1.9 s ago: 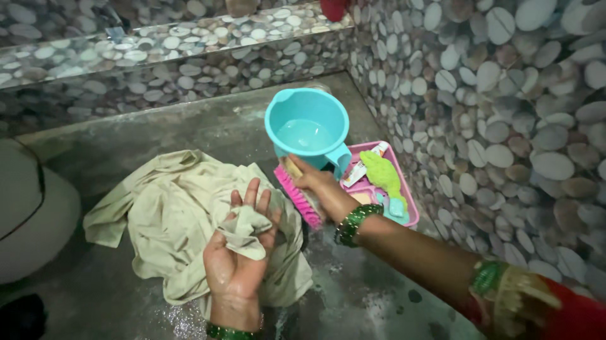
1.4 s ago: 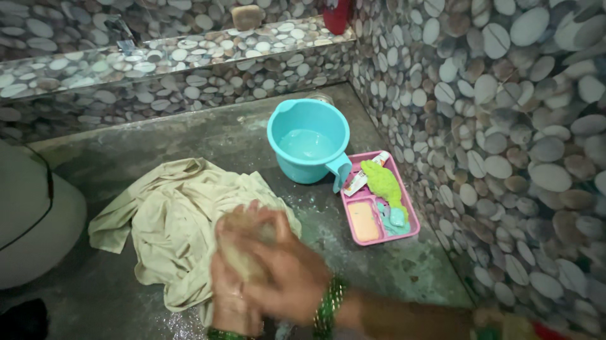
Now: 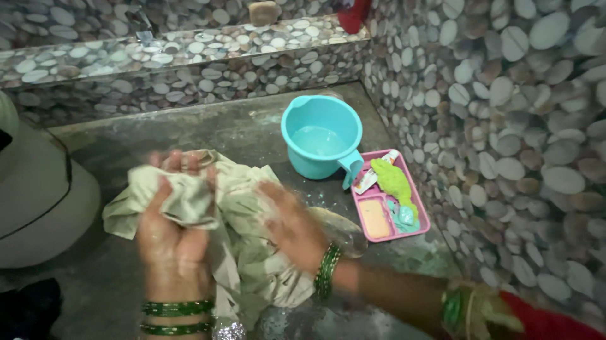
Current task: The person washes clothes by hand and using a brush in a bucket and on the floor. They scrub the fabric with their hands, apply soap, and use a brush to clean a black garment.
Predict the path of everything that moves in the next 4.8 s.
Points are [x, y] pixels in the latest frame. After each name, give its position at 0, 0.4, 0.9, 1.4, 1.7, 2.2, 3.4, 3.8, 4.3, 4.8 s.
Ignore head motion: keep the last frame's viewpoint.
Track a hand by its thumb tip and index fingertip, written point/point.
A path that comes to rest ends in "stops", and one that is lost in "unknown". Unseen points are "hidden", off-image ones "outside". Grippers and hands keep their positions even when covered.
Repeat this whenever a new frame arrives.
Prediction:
cream-colored shirt: [232, 222] [231, 222] [229, 217] [231, 217] [223, 216] [219, 223] [218, 215] [222, 218] [206, 219] [206, 219]
left hand: [158, 176]/[155, 154] [220, 203]/[226, 214] [205, 210]/[211, 207] [182, 208]/[190, 199] [174, 214]/[183, 204] [225, 214]/[250, 227] [198, 217]/[206, 210] [184, 213]/[200, 209] [216, 208]/[256, 214] [236, 199]/[280, 209]
right hand: [269, 225]/[262, 188] [298, 206]/[295, 201] [278, 246]/[257, 234] [282, 293]/[261, 288] [261, 220]/[250, 204] [277, 173]/[266, 169] [274, 216]/[263, 191] [317, 297]/[302, 264] [286, 162]/[273, 147] [260, 185]/[262, 173]

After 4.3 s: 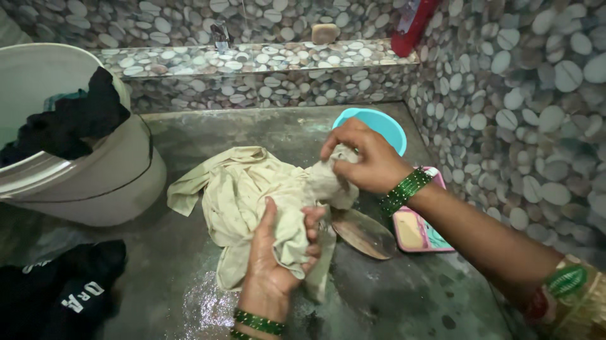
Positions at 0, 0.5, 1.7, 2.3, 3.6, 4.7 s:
cream-colored shirt: [260, 208] [261, 207] [253, 218] [233, 218] [238, 218] [251, 211]
wooden scrub brush with pink and blue bristles: [364, 234] [364, 234] [275, 188] [288, 191] [291, 203] [345, 252]
left hand: [268, 200]/[303, 210] [287, 194]/[325, 208] [280, 209]/[291, 195] [272, 226]/[283, 215] [278, 221]/[285, 206] [279, 204]/[292, 188]
right hand: [338, 166]/[328, 152] [314, 182]/[317, 173] [258, 197]/[260, 177] [276, 205]/[282, 176] [276, 223]/[282, 188] [344, 283]/[340, 242]

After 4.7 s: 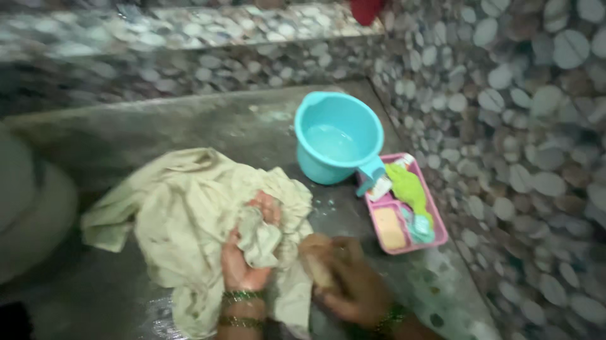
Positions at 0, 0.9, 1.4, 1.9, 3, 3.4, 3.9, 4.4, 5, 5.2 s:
cream-colored shirt: [204, 227] [214, 235] [214, 234] [215, 233] [217, 212] [211, 236] [201, 228] [198, 229] [201, 226] [203, 228]
wooden scrub brush with pink and blue bristles: [322, 263] [347, 264] [347, 264] [331, 251] [266, 268] [327, 233] stops
left hand: [237, 214]/[251, 191] [248, 227]/[270, 216] [254, 215]/[270, 211] [226, 225]/[258, 216] [246, 249]/[256, 229] [251, 219]/[265, 200] [254, 208]/[256, 201] [245, 214]/[246, 194] [212, 260]/[219, 222] [225, 263]/[226, 225]
right hand: [325, 297]/[315, 250] [298, 204]/[293, 192] [292, 168]/[286, 154] [335, 273]/[310, 228] [256, 305]/[239, 242] [315, 243]/[312, 200] [320, 161]/[309, 147] [291, 186]/[267, 182] [215, 280]/[230, 227] [240, 261]/[239, 215]

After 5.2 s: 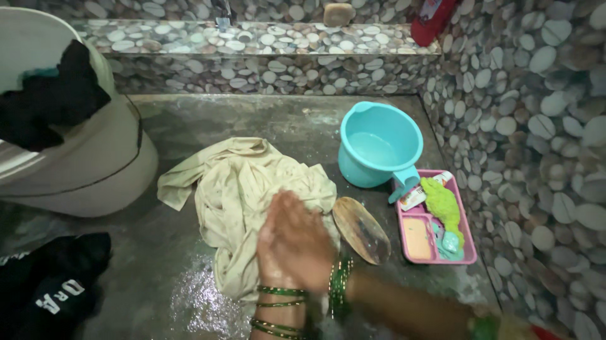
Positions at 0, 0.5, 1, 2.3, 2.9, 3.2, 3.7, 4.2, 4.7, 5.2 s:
cream-colored shirt: [248, 203] [250, 210] [254, 204] [242, 205] [237, 208] [239, 204] [244, 207] [245, 210] [241, 201] [247, 201]
wooden scrub brush with pink and blue bristles: [362, 230] [353, 226] [312, 263] [349, 225] [348, 225] [354, 223] [366, 230] stops
left hand: [262, 237]/[267, 205] [269, 210]/[280, 204] [278, 226]/[268, 197] [273, 126]/[291, 114] [271, 167]/[277, 159] [270, 181]/[278, 171] [272, 188]/[281, 178] [271, 193]/[279, 185] [284, 205]/[269, 178] [269, 199]/[260, 179]
right hand: [275, 237]/[280, 198] [348, 250]/[346, 203] [324, 265]/[317, 220] [356, 225]/[349, 201] [374, 233]/[375, 235] [381, 249]/[377, 240] [387, 213]/[385, 209] [377, 207]/[373, 203] [310, 242]/[286, 215] [312, 265]/[285, 221]

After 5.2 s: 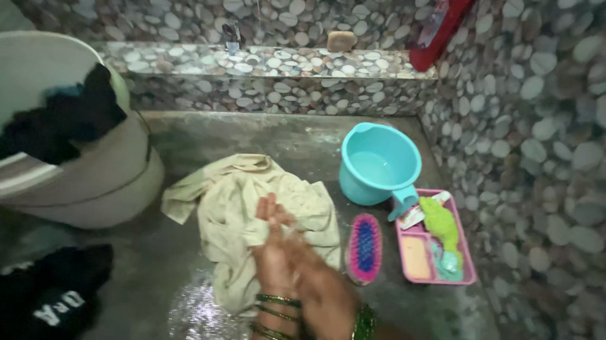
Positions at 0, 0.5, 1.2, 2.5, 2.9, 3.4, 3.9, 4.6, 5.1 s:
cream-colored shirt: [251, 217] [250, 220] [244, 216] [246, 225] [250, 222] [250, 217] [238, 219] [242, 218] [267, 232]
wooden scrub brush with pink and blue bristles: [364, 248] [360, 239] [310, 233] [342, 239] [349, 247] stops
left hand: [272, 216]/[264, 197] [272, 215]/[271, 199] [269, 228]/[259, 210] [274, 217]/[290, 191] [265, 210]/[294, 191] [287, 208]/[297, 197] [281, 224]/[300, 215] [264, 221]/[292, 212] [271, 197]/[257, 213]
right hand: [313, 282]/[287, 238] [337, 264]/[351, 214] [346, 216]/[316, 206] [320, 233]/[333, 198] [366, 170]/[360, 171] [343, 179]/[333, 184] [271, 188]/[295, 168] [267, 256]/[264, 236] [301, 190]/[309, 174]

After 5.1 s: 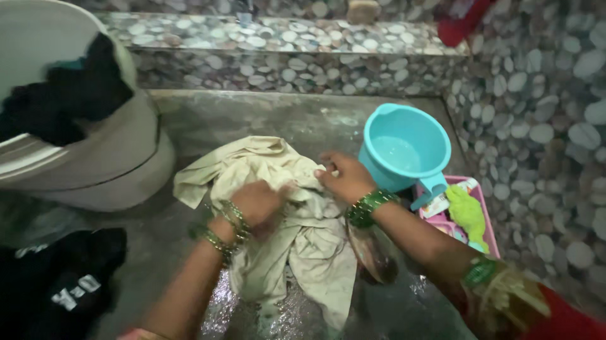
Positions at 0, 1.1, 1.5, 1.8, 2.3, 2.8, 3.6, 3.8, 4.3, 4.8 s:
cream-colored shirt: [279, 217] [277, 200] [287, 192] [296, 227] [283, 191] [287, 214] [283, 228] [295, 249] [305, 187] [298, 176]
left hand: [283, 180]/[267, 197] [292, 200]/[278, 188] [274, 163]/[270, 158] [314, 240]/[304, 222] [285, 154]/[284, 163] [338, 231]/[337, 189] [287, 249]/[281, 215] [289, 249]/[288, 229] [288, 101]/[282, 117] [361, 242]/[327, 138]
right hand: [316, 174]/[323, 156] [294, 197]/[304, 196] [299, 175]/[304, 171] [313, 243]/[326, 228] [362, 133]/[362, 127] [377, 150]/[361, 150] [292, 253]/[299, 239] [299, 256]/[303, 248] [311, 164]/[321, 77] [328, 145]/[325, 123]

